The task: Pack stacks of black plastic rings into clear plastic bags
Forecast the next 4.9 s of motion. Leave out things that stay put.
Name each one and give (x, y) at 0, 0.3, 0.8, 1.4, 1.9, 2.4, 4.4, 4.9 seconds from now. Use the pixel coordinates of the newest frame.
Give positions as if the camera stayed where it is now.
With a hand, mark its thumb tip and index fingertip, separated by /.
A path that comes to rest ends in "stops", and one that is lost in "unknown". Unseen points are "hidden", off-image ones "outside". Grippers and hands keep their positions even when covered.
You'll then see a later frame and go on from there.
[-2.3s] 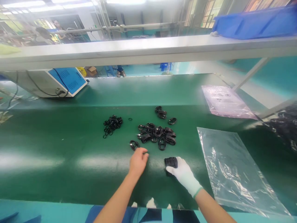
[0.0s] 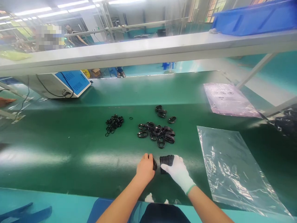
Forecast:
stack of black rings: (167, 162) (164, 164) (165, 163) (167, 162) (166, 162) (186, 166) (229, 153) (216, 135)
clear plastic bag: (233, 169) (233, 169) (233, 169) (233, 169) (233, 169) (233, 169) (250, 160) (234, 157)
left hand: (152, 171)/(154, 156) (157, 176)/(160, 156) (159, 177)/(160, 155) (159, 174)/(160, 155) (155, 170)/(159, 156) (169, 167)/(170, 154) (279, 198)/(280, 204) unknown
right hand: (165, 164)/(172, 159) (166, 165)/(172, 159) (162, 166)/(177, 154) (166, 160)/(174, 155) (159, 165)/(177, 157) (181, 172)/(195, 164) (233, 159)/(249, 150) (223, 146)/(224, 143)

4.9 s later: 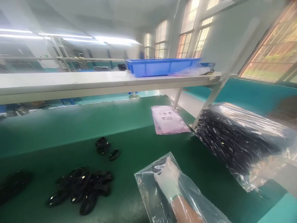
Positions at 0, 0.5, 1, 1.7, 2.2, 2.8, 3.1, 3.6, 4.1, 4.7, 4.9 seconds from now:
stack of black rings: (161, 168) (166, 168) (172, 169) stops
stack of black rings: hidden hidden hidden hidden hidden hidden hidden hidden hidden (105, 220) outside
clear plastic bag: (176, 195) (176, 196) (181, 203) (182, 202) (184, 203) (184, 206) (185, 206) (188, 215) stops
black oval ring: (89, 203) (89, 203) (89, 203) (89, 203) (89, 203) (89, 203) (89, 203) (89, 203) outside outside outside

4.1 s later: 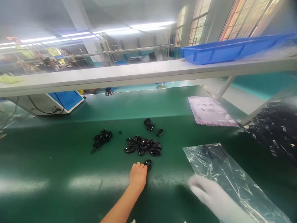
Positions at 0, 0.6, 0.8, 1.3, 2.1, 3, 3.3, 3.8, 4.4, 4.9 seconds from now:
stack of black rings: hidden (160, 167) (159, 167) (153, 170) stops
left hand: (145, 170)/(147, 171) (139, 177)/(142, 177) (140, 178)/(142, 176) (150, 179)/(148, 182) (152, 167)/(151, 166) (153, 183)/(153, 162) (139, 159)/(143, 153) (147, 168)/(147, 173) (150, 167)/(149, 170) (149, 183)/(150, 162)
right hand: (194, 189)/(190, 186) (166, 167)/(168, 167) (163, 167)/(165, 161) (155, 172)/(155, 167) (153, 172)/(154, 167) stops

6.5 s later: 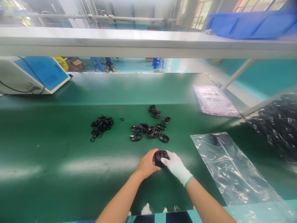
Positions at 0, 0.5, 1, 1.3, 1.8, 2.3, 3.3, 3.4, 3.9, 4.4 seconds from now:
black oval ring: (135, 137) (135, 137) (135, 137) (144, 152) (144, 153) (145, 154) (151, 161) hidden hidden hidden
black oval ring: hidden hidden (136, 129) (136, 129) (136, 129) (136, 129) (136, 129) (136, 129) (137, 129) (148, 162)
left hand: (160, 170)/(160, 151) (160, 170)/(159, 150) (144, 145)/(138, 138) (139, 155)/(143, 145) (141, 162)/(145, 147) (141, 162)/(146, 149) (155, 172)/(154, 152) (156, 174)/(154, 153) (139, 132)/(135, 125) (147, 171)/(149, 156)
right hand: (164, 159)/(163, 154) (164, 158)/(163, 153) (160, 160)/(163, 155) (160, 160)/(163, 156) (160, 160)/(163, 155) (160, 160)/(163, 154) (158, 161)/(165, 154) stops

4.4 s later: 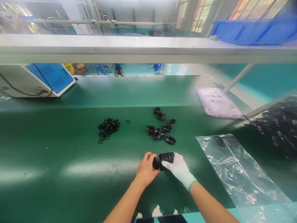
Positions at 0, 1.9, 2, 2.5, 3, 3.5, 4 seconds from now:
left hand: (156, 172)/(157, 157) (159, 173)/(159, 154) (160, 173)/(159, 153) (162, 172)/(160, 157) (157, 169)/(159, 157) (158, 168)/(159, 157) (160, 169)/(161, 156)
right hand: (165, 162)/(171, 156) (168, 155)/(171, 153) (173, 151)/(171, 153) (162, 166)/(177, 153) (161, 165)/(177, 153) (161, 163)/(175, 153) (164, 164)/(174, 152)

